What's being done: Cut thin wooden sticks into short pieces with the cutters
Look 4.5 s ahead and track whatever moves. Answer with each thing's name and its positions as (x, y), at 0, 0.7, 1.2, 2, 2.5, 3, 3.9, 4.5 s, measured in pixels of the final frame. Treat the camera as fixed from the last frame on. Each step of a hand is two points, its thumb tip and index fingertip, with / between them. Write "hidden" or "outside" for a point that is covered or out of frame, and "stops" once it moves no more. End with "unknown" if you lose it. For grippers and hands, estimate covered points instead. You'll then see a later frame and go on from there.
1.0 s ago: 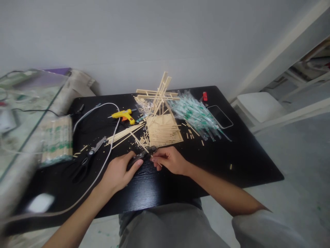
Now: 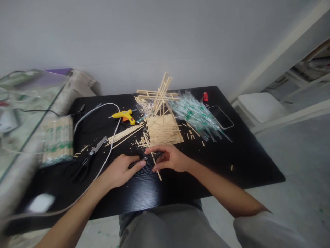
black cutters: (142, 160) (131, 133) (131, 134) (135, 138) (134, 137) (134, 136) (127, 131) (133, 136)
thin wooden stick: (150, 152) (146, 155) (141, 160) (145, 163) (144, 162) (140, 162) hidden hidden
short wooden stick piece: hidden hidden (156, 171) (158, 154) (158, 154) (155, 153) hidden hidden
left hand: (145, 162)/(139, 171) (140, 141)/(139, 145) (142, 145)/(140, 149) (145, 148)/(144, 151) (145, 147)/(144, 151) (143, 146)/(142, 150) (125, 140)/(121, 139) (129, 143)/(127, 143)
right hand: (154, 172)/(146, 153) (151, 177)/(142, 157) (153, 175)/(149, 159) (164, 144)/(153, 141) (158, 148)/(157, 149) (160, 152)/(157, 152) (159, 147)/(158, 149) (159, 146)/(158, 149)

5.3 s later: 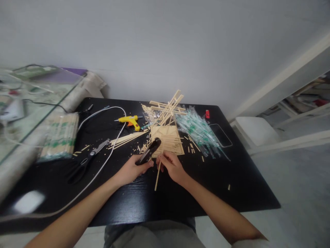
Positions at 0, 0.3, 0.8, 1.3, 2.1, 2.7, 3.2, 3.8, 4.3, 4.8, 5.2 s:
black cutters: (148, 151) (144, 148) (140, 146) (144, 147) (142, 146) (141, 146) (141, 146) (141, 146) (139, 145) (137, 142) (125, 134)
thin wooden stick: hidden (142, 173) (151, 170) (151, 172) (150, 173) (151, 173) (151, 173) (152, 173) (151, 172) (150, 164) (139, 153)
thin wooden stick: (158, 174) (158, 181) (155, 178) (154, 179) (155, 183) (156, 184) (155, 183) (154, 182) (154, 182) (158, 179) (160, 156)
left hand: (154, 161)/(150, 167) (152, 159)/(147, 166) (151, 158)/(147, 161) (152, 161)/(147, 165) (151, 158)/(147, 161) (151, 157)/(147, 160) (150, 157)/(147, 162) (152, 159)/(149, 157) (150, 158)/(147, 156) (147, 154)/(145, 153) (133, 143)/(130, 149)
right hand: (158, 155)/(158, 163) (152, 163)/(153, 168) (150, 167)/(149, 169) (151, 167)/(149, 168) (150, 179)/(148, 172) (150, 178)/(148, 172) (150, 175)/(148, 171) (150, 176)/(148, 173) (150, 177)/(147, 174) (151, 171)/(149, 170) (162, 155)/(162, 156)

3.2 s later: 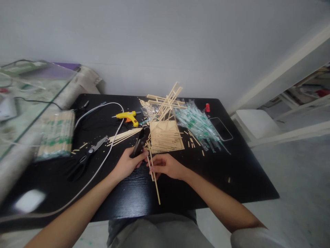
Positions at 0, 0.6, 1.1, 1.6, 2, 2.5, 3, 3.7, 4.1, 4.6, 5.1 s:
black cutters: (140, 142) (140, 142) (138, 141) (135, 138) (123, 130) (133, 138) (138, 142) (141, 143) (136, 143) (149, 161) (151, 164)
thin wooden stick: (151, 169) (151, 168) (151, 167) (150, 160) (138, 149) (143, 156) (154, 161) (154, 166) (148, 160) hidden hidden
thin wooden stick: (155, 178) (155, 177) (155, 178) (158, 174) (160, 151) (158, 153) (155, 156) (153, 154) (155, 158) (175, 153) (175, 152)
left hand: (150, 153)/(146, 157) (151, 155)/(148, 152) (150, 154)/(147, 152) (146, 150)/(144, 149) (132, 139)/(129, 145) (140, 145)/(135, 152) (148, 151)/(146, 151) (150, 153)/(148, 155) (145, 149)/(142, 151) (141, 163)/(149, 156) (140, 165)/(152, 158)
right hand: (150, 171)/(148, 167) (149, 171)/(148, 169) (150, 172)/(147, 170) (151, 167)/(149, 165) (162, 151)/(161, 152) (162, 151)/(163, 152) (155, 158)/(154, 157) (152, 160)/(152, 166) (156, 158)/(153, 156) (152, 162)/(150, 163) (154, 162)/(150, 164)

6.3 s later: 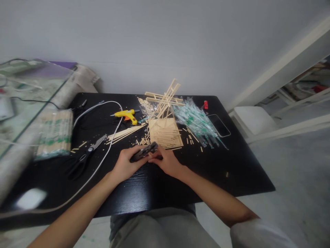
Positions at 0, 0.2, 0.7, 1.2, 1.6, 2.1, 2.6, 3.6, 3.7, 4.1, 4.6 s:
black cutters: (144, 152) (143, 150) (137, 156) (140, 158) (139, 159) (140, 159) (139, 159) (145, 137) (147, 137) (145, 137) (149, 144)
thin wooden stick: (174, 149) (175, 150) (176, 150) (177, 151) (177, 150) (178, 152) (177, 151) (153, 154) stops
left hand: (150, 158)/(149, 152) (145, 155)/(145, 149) (127, 163)/(128, 153) (127, 164)/(129, 157) (127, 163)/(129, 156) (130, 165)/(129, 159) (122, 166)/(126, 162) (140, 141)/(138, 146) (141, 142)/(140, 142) (141, 143)/(137, 143) (145, 146)/(140, 151)
right hand: (148, 162)/(147, 150) (148, 162)/(148, 149) (149, 162)/(147, 148) (150, 159)/(147, 150) (149, 160)/(147, 152) (149, 160)/(147, 151) (151, 160)/(147, 152) (160, 147)/(158, 148) (160, 146)/(158, 148) (155, 154)/(158, 143) (159, 148)/(158, 150)

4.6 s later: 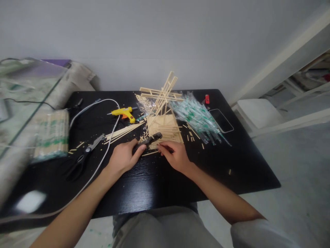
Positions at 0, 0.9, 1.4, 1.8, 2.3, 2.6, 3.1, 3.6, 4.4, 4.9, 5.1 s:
black cutters: (148, 142) (149, 145) (149, 143) (148, 141) (139, 138) (136, 134) (132, 133) (124, 128) (126, 129) (134, 133) (136, 134)
thin wooden stick: (151, 154) (151, 154) (151, 154) (151, 154) (151, 154) (151, 154) (151, 154) (151, 154) (152, 146) (161, 161) (161, 165)
short wooden stick piece: (164, 147) (162, 148) (161, 150) (162, 150) (160, 149) (157, 152) (149, 152) (146, 150) (145, 154) (149, 155) (150, 157)
left hand: (143, 145)/(139, 149) (144, 149)/(143, 147) (145, 147)/(141, 153) (144, 144)/(138, 154) (135, 135)/(139, 157) (143, 143)/(145, 148) (144, 144)/(141, 144) (139, 140)/(136, 143) (140, 141)/(137, 144) (146, 144)/(143, 146) (147, 145)/(144, 148)
right hand: (158, 146)/(157, 148) (158, 150)/(158, 153) (158, 148)/(157, 151) (158, 146)/(156, 148) (159, 144)/(155, 147) (154, 152)/(153, 150) (153, 153)/(153, 152) (155, 153)/(155, 153) (156, 151)/(155, 151) (153, 155)/(152, 151) (152, 154)/(154, 153)

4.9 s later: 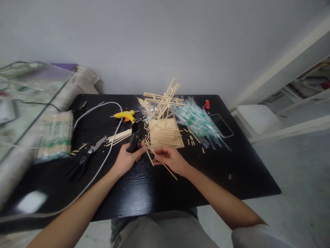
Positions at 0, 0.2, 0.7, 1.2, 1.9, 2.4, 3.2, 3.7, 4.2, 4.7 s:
black cutters: (136, 136) (138, 137) (142, 139) (142, 139) (142, 139) (143, 138) (145, 141) (146, 143) (142, 140) (144, 141)
thin wooden stick: (163, 164) (163, 167) (157, 172) (157, 172) (158, 169) (158, 170) (184, 136) (173, 143) (167, 145) (166, 145)
left hand: (147, 147)/(145, 149) (149, 148)/(145, 151) (152, 152)/(148, 154) (152, 151)/(148, 153) (151, 151)/(149, 150) (152, 152)/(148, 152) (147, 151)/(146, 152) (147, 150)/(145, 153) (142, 145)/(141, 146) (139, 146)/(139, 141)
right hand: (154, 157)/(154, 154) (154, 156)/(155, 156) (153, 156)/(156, 157) (151, 161)/(155, 158) (152, 159)/(155, 156) (152, 160)/(154, 157) (169, 140)/(164, 147) (166, 140)/(162, 140) (161, 147)/(156, 138) (162, 148)/(156, 140)

